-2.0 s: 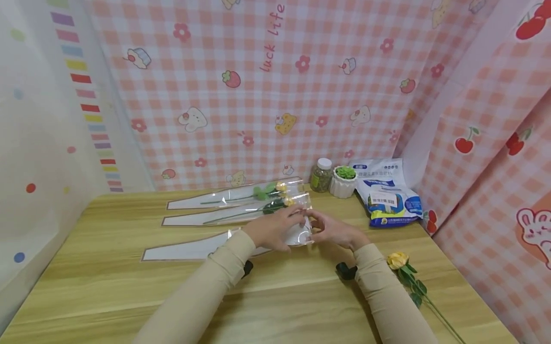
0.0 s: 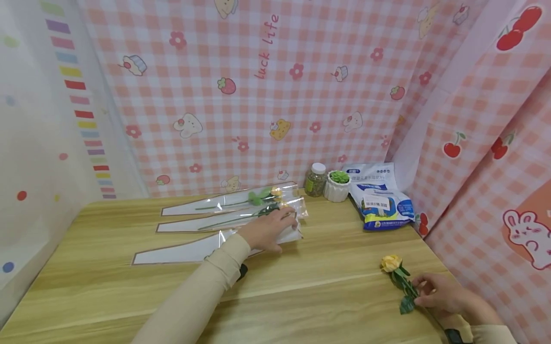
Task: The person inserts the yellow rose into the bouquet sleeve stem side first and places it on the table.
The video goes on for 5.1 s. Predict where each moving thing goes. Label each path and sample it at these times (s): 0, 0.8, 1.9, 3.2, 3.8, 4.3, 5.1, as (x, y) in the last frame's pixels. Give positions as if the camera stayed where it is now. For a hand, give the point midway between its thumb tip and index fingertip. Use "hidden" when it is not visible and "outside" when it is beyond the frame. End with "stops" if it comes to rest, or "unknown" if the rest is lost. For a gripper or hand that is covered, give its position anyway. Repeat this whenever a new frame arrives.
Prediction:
yellow rose: hidden (413, 277) (419, 218) (402, 193) (395, 186) (381, 185) (356, 191)

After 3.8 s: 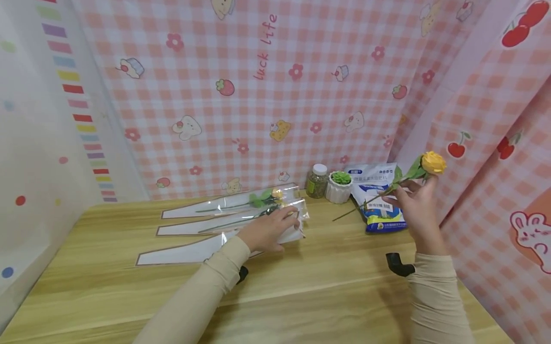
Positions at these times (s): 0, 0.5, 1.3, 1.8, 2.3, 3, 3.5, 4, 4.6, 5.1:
yellow rose: (397, 187) (383, 187) (357, 192) (340, 201) (330, 209) (323, 210) (314, 214) (310, 217) (307, 218) (306, 221)
right hand: (397, 174) (386, 174) (361, 180) (344, 189) (330, 201) (323, 202) (318, 208) (311, 213) (309, 212) (312, 216)

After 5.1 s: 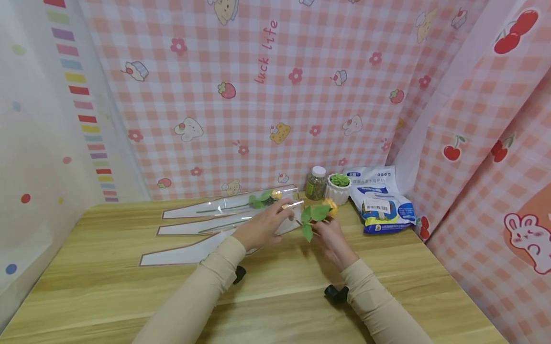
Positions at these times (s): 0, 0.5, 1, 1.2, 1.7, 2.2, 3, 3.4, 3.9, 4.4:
yellow rose: (305, 222) (304, 224) (306, 221) (305, 220) (300, 219) (293, 222) (286, 230) (280, 231) (275, 234) (270, 234)
right hand: (311, 217) (326, 202) (328, 200) (325, 200) (321, 203) (316, 209) (306, 214) (299, 216) (297, 217) (291, 219)

